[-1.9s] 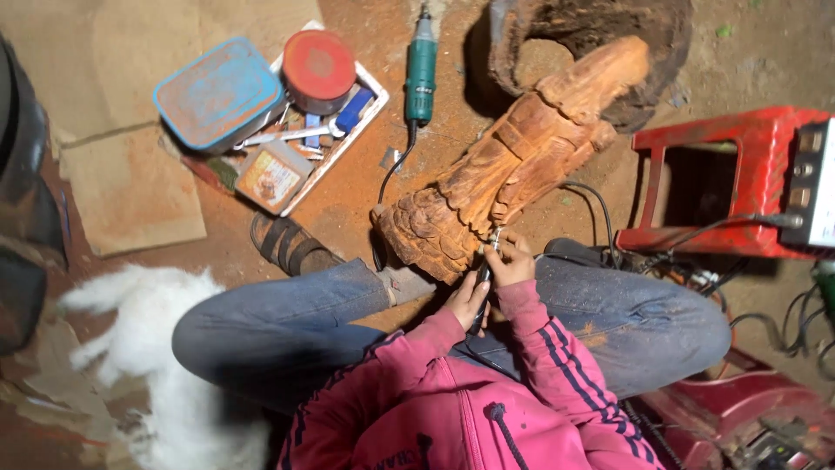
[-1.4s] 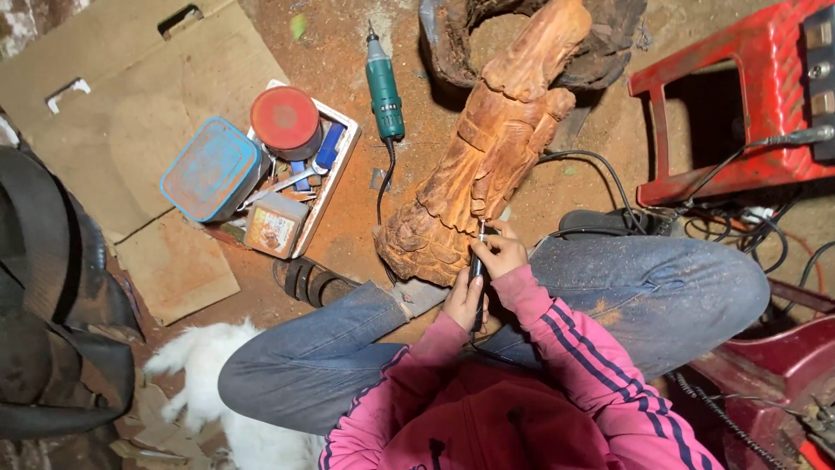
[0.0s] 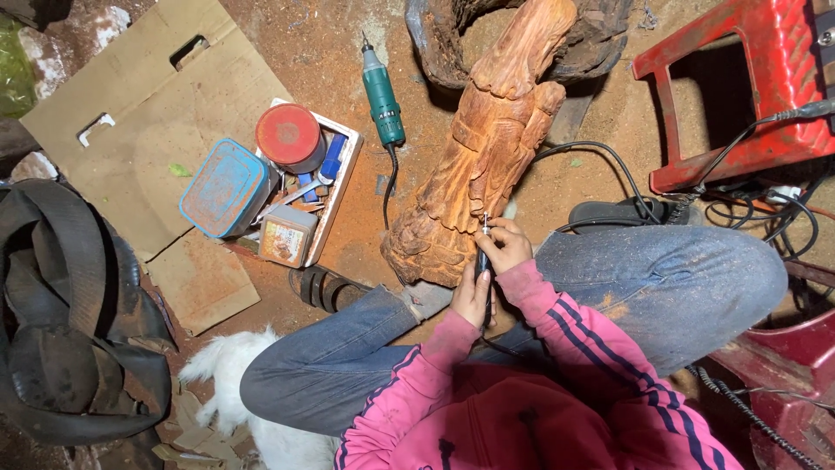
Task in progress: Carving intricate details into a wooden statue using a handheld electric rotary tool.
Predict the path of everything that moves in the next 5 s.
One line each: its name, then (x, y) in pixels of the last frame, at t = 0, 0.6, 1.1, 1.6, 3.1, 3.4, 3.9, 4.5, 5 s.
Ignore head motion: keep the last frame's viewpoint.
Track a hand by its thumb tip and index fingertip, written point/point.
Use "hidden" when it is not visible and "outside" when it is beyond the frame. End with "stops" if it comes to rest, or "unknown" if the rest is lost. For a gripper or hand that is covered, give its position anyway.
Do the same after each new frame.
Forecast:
black rotary carving handpiece: (481, 265) (486, 265) (488, 265) (489, 264) (495, 231) (495, 233) stops
left hand: (484, 273)/(489, 269) (489, 270)/(495, 267) (492, 270)/(498, 271) (490, 273)/(496, 267) (501, 233)/(477, 203) (502, 232)/(476, 201) (497, 243)/(471, 216) (503, 240)/(475, 212) (503, 238)/(474, 212)
right hand: (476, 237)/(490, 253) (477, 232)/(491, 248) (478, 232)/(493, 250) (479, 233)/(492, 251) (476, 191)/(497, 204) (478, 192)/(497, 204) (473, 201)/(495, 213) stops

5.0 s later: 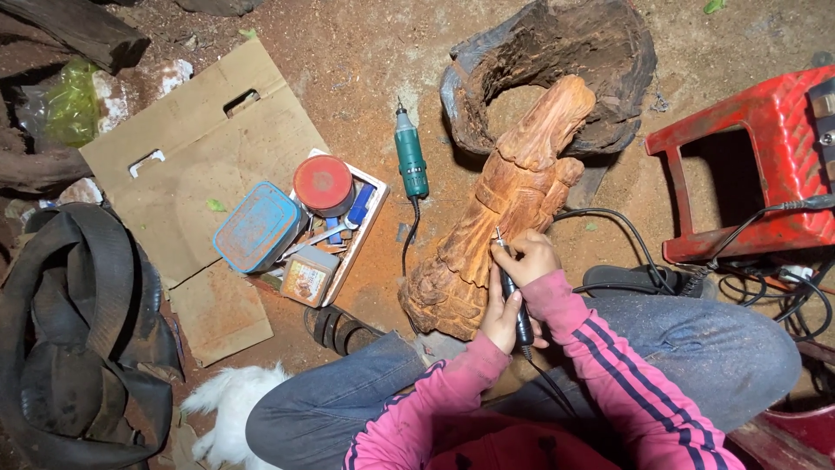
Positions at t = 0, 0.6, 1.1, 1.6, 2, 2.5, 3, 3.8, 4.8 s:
black rotary carving handpiece: (510, 290) (506, 293) (490, 303) (491, 297) (493, 290) (491, 288) (491, 286) stops
left hand: (514, 290)/(489, 264) (510, 295)/(486, 270) (498, 309)/(471, 280) (498, 306)/(472, 274) (500, 303)/(477, 270) stops
right hand: (491, 250)/(512, 266) (485, 256)/(508, 269) (476, 270)/(483, 271) (475, 267)/(482, 267) (479, 260)/(491, 266) (478, 258)/(490, 264) (478, 255)/(490, 264) (480, 253)/(489, 252) (478, 252)/(488, 256)

